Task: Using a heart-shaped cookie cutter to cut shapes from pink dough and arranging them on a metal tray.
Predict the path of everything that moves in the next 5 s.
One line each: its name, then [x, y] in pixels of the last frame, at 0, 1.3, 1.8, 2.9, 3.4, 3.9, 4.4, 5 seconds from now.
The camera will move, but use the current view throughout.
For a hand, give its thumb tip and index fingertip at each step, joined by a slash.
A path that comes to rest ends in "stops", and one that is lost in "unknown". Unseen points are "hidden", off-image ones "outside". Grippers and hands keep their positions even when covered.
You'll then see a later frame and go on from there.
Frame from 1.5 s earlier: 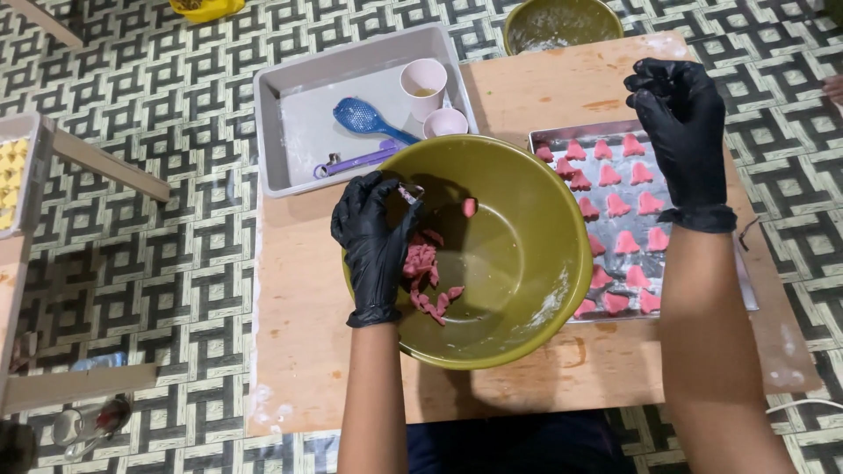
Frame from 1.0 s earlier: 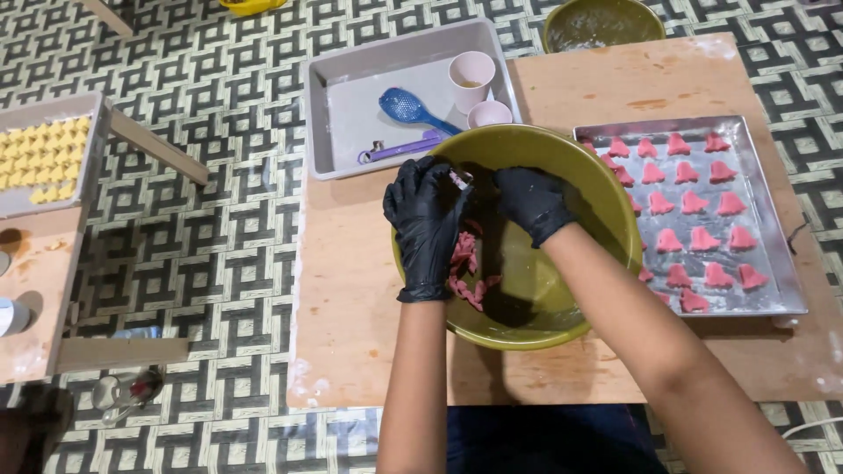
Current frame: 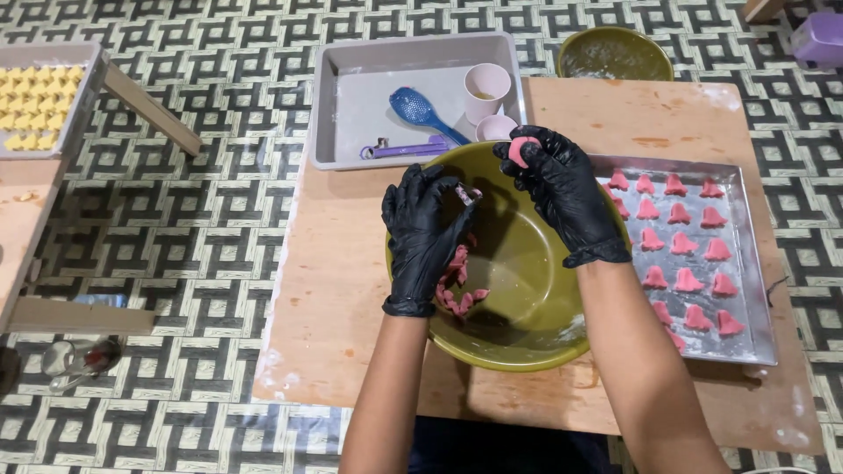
right hand: [524, 149]/[521, 135] [521, 153]/[509, 141] [518, 148]/[513, 140] [517, 150]/[512, 138] [509, 158]/[512, 137] [518, 153]/[519, 129] [528, 145]/[515, 138] [527, 151]/[510, 145]

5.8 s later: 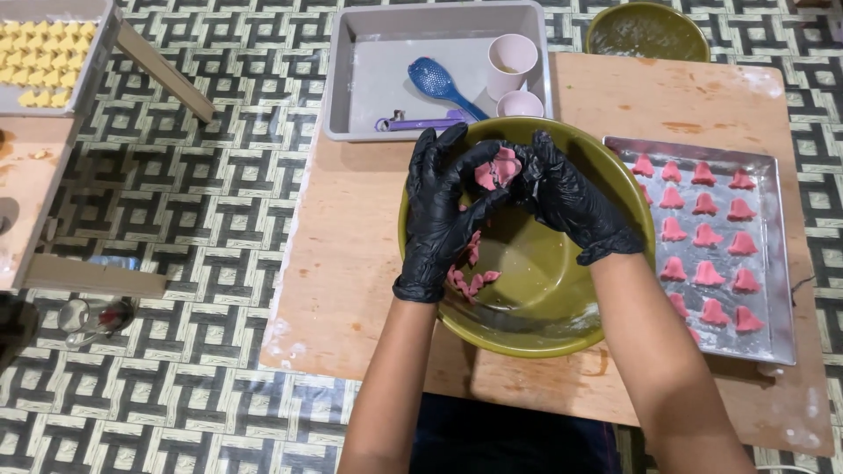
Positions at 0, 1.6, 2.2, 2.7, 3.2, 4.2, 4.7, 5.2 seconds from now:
small metal cookie cutter: [494, 172] [492, 163] [492, 164] [491, 169] [496, 174] [485, 158] [463, 147] [466, 147]
small piece of pink dough: [499, 169] [495, 162] [495, 163] [493, 167] [501, 173] [489, 158] [488, 180] [485, 189]
left hand: [507, 187]/[494, 144] [493, 182]/[484, 146] [493, 180]/[482, 148] [500, 187]/[484, 150] [499, 189]/[493, 155] [493, 173]/[472, 136] [476, 160]/[444, 127] [482, 163]/[449, 127]
right hand: [556, 138]/[511, 152] [532, 178]/[517, 156] [512, 182]/[507, 160] [505, 174]/[498, 154] [525, 156]/[519, 156] [540, 151]/[527, 140] [486, 188]/[485, 164] [489, 191]/[487, 160]

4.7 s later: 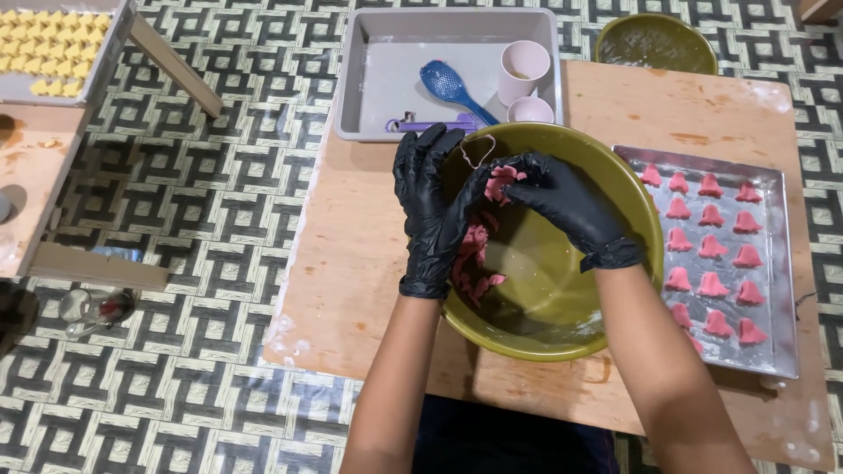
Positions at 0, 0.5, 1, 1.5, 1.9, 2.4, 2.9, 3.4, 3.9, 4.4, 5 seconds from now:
small metal cookie cutter: [478, 150] [481, 151] [499, 175] [487, 173] [490, 169] [483, 151] [485, 153] [487, 160] [484, 158] stops
small piece of pink dough: [501, 184] [498, 191] [526, 158] [495, 188] [498, 182] [484, 170] [483, 170] [489, 176] [490, 174] [539, 147] [803, 200]
left hand: [491, 164]/[460, 130] [497, 168]/[465, 131] [506, 184]/[485, 151] [497, 194]/[483, 171] [498, 195]/[481, 166] [494, 170]/[467, 141] [492, 176]/[467, 143] [495, 181]/[474, 142] [484, 179]/[462, 143] [493, 178]/[468, 149] [489, 174]/[471, 149]
right hand: [498, 192]/[498, 169] [501, 195]/[499, 165] [537, 154]/[541, 126] [505, 187]/[509, 158] [501, 187]/[510, 151] [499, 184]/[498, 169] [506, 191]/[507, 158] [496, 194]/[498, 174] [488, 196]/[498, 172] [535, 154]/[544, 144] [772, 212]/[781, 208]

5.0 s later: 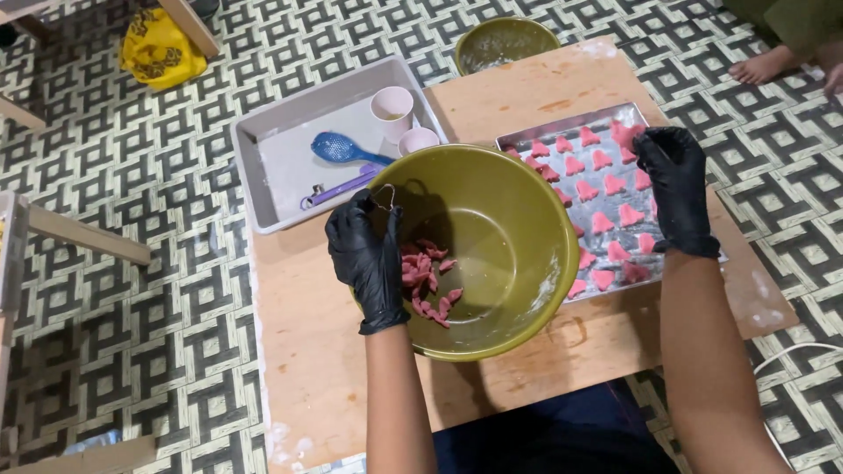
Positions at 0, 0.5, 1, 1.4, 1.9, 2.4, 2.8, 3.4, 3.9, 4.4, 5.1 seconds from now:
small metal cookie cutter: [383, 198] [385, 201] [387, 204] [388, 204] [387, 202] [343, 183] [359, 312] [386, 295] hidden hidden hidden
small piece of pink dough: [628, 136] [599, 146] [579, 153] [568, 158] [575, 167] stops
clump of pink dough scraps: [421, 275] [421, 275] [421, 275] [421, 275] [421, 275] [421, 275] [421, 275] [421, 275] [426, 277] [435, 250] [419, 281]
left hand: [395, 213]/[369, 198] [402, 213]/[374, 208] [402, 213]/[371, 204] [404, 213]/[371, 203] [403, 208]/[372, 200] [359, 204]/[330, 188] [373, 306]/[352, 302] [377, 214]/[343, 194] [388, 220]/[366, 189] [385, 214]/[368, 182] [392, 220]/[368, 188]
right hand: [641, 144]/[646, 138] [587, 170]/[597, 164] [563, 165]/[568, 159] [561, 167]/[565, 163] [581, 147]/[586, 140] [654, 229]/[645, 212] [680, 235]/[673, 217] [519, 183]/[507, 153] [434, 274]/[421, 244] [422, 250]/[420, 239] [432, 287]/[421, 282]

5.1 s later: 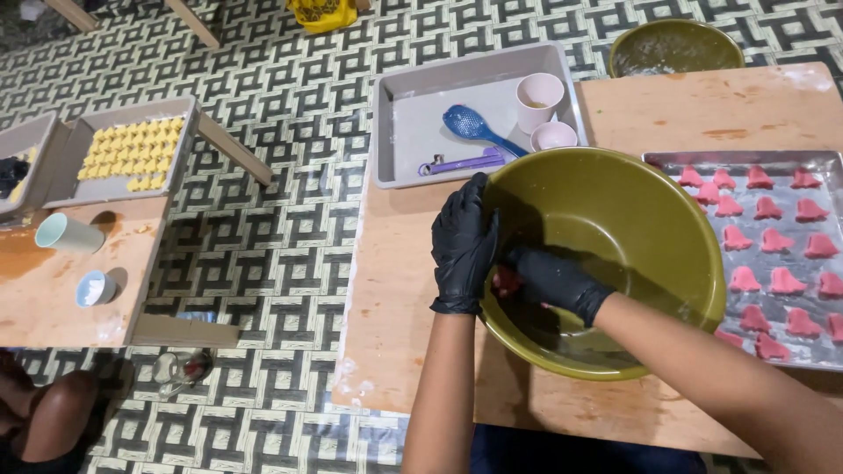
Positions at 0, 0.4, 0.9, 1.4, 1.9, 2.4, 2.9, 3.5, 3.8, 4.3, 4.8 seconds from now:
clump of pink dough scraps: [506, 280] [530, 264] [518, 305] [517, 242] [541, 291] [531, 271] [519, 263] [544, 209] [526, 235] [516, 297] [531, 232]
right hand: [518, 289]/[507, 281] [548, 230]/[526, 212] [511, 322]/[521, 309] [512, 266]/[513, 237] [530, 286]/[528, 280] [528, 282]/[543, 283] [526, 288]/[521, 254] [532, 211]/[531, 209] [531, 218]/[530, 206] [514, 304]/[510, 299] [533, 205]/[535, 201]

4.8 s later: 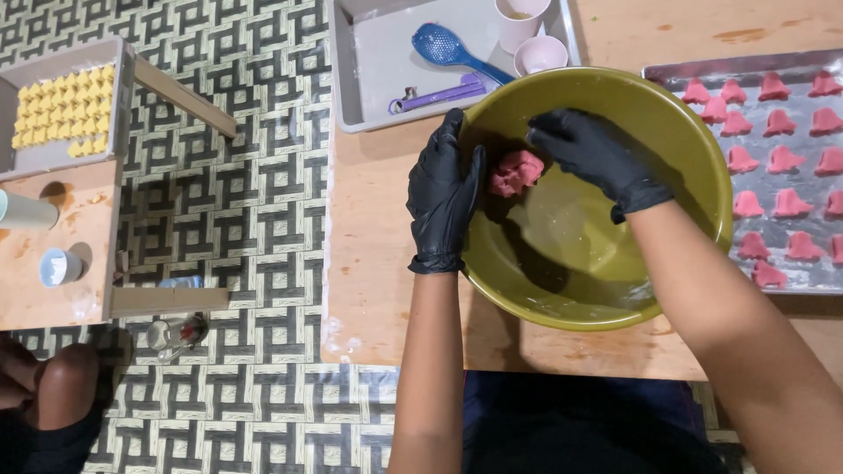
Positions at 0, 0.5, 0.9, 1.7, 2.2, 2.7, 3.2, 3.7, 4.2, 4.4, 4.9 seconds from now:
clump of pink dough scraps: [515, 172] [523, 257] [513, 176] [517, 167] [505, 238] [519, 168] [499, 201] stops
right hand: [518, 140]/[522, 135] [509, 255]/[508, 257] [510, 158]/[510, 149] [504, 187]/[509, 171] [505, 247]/[488, 222] [501, 180]/[506, 170] [491, 218]/[495, 193] [497, 200]/[501, 183] [501, 198]/[510, 183] [508, 207]/[509, 190] [511, 198]/[511, 179]

